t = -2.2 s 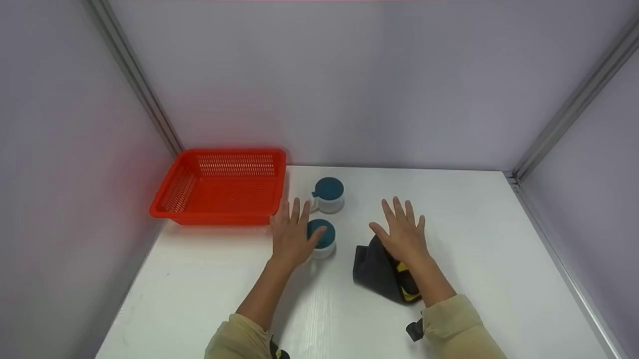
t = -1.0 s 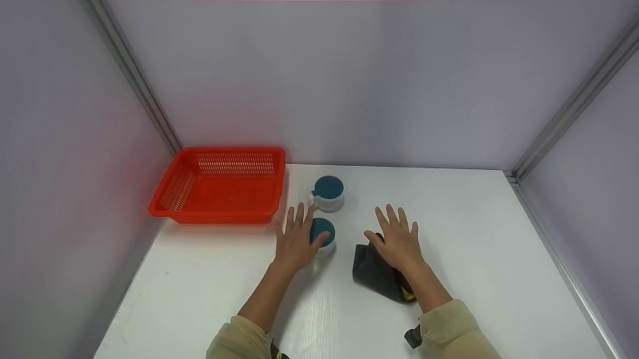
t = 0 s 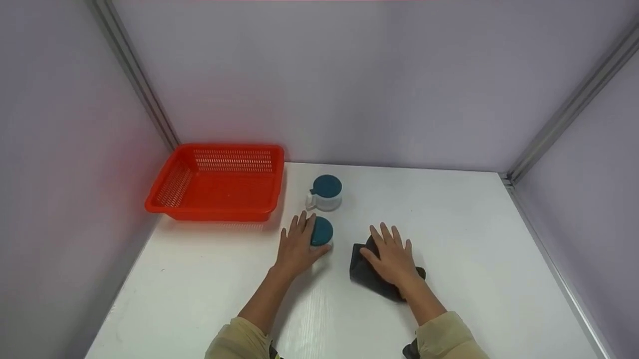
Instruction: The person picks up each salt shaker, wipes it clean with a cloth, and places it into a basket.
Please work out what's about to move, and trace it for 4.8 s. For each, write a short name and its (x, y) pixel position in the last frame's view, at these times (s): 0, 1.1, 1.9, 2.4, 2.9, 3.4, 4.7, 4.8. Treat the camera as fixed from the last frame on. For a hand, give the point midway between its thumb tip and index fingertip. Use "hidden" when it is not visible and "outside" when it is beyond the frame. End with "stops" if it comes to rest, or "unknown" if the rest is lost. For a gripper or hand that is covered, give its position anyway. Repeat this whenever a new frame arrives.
left hand: (321, 230) (321, 232) (319, 234) (308, 239) (307, 248) (306, 247) (306, 239) (306, 239)

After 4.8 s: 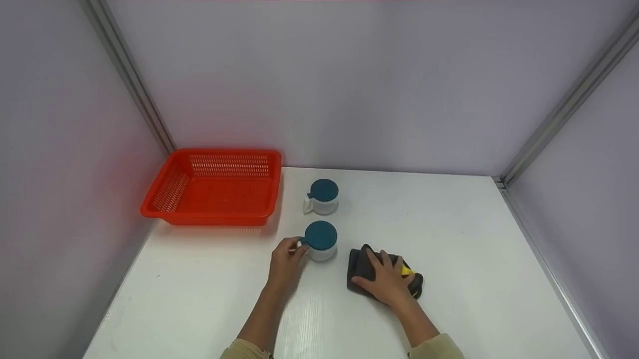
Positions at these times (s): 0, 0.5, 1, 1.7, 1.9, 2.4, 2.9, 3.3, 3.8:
right hand: (359, 264) (359, 265) (364, 263) (375, 261) stops

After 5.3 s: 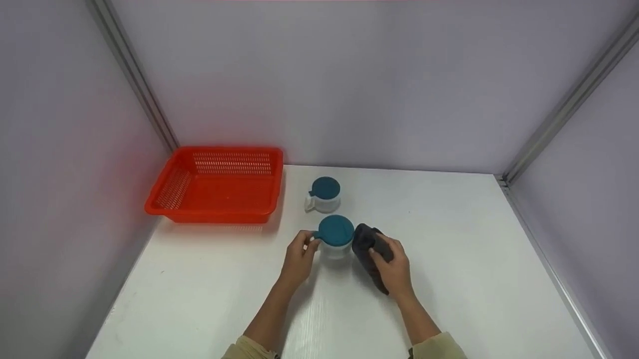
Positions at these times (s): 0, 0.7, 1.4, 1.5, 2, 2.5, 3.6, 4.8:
white salt shaker with teal lid: (335, 236) (342, 237) (340, 234) (340, 233) (338, 231) (339, 232) (345, 237) (353, 246)
dark gray and yellow cloth: (370, 254) (371, 254) (360, 259) (359, 259) (355, 260) (356, 259) (371, 252) (380, 241)
left hand: (317, 238) (324, 238) (324, 239) (324, 239) (323, 238) (325, 240) (328, 243) (336, 248)
right hand: (372, 242) (372, 239) (363, 244) (362, 245) (359, 247) (361, 247) (380, 241) (388, 226)

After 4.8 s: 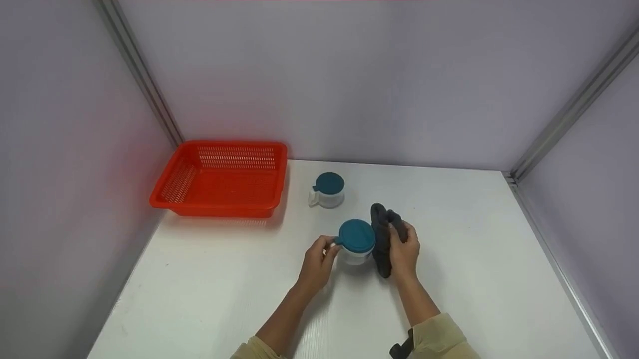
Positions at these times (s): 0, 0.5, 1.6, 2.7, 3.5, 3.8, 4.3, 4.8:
white salt shaker with teal lid: (356, 241) (358, 242) (358, 244) (361, 246) (364, 250) stops
dark gray and yellow cloth: (383, 237) (381, 239) (379, 249) (383, 251) (385, 247) (386, 248) (385, 255) (386, 255)
right hand: (392, 222) (389, 224) (382, 228) (386, 229) (387, 221) (382, 222) (377, 226) (377, 227)

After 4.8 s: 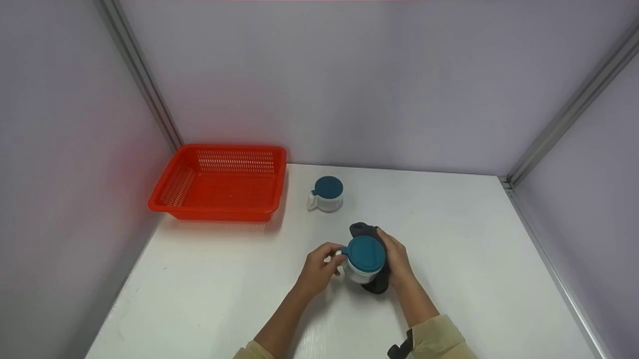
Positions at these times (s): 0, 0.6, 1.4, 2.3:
dark gray and yellow cloth: (384, 259) (384, 263) (370, 240) (380, 247)

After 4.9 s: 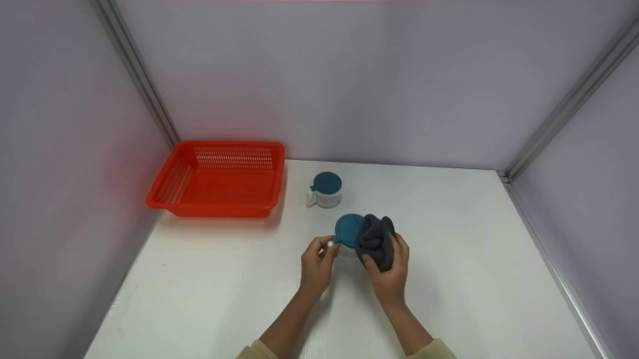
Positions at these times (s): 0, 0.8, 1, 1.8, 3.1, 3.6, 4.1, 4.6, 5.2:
white salt shaker with teal lid: (347, 235) (346, 244) (346, 247) (345, 247) (352, 251) (355, 250) (360, 250) (364, 250) (364, 257)
dark gray and yellow cloth: (375, 240) (365, 235) (362, 234) (357, 233) (359, 231) (359, 227) (361, 222) (367, 221) (357, 228)

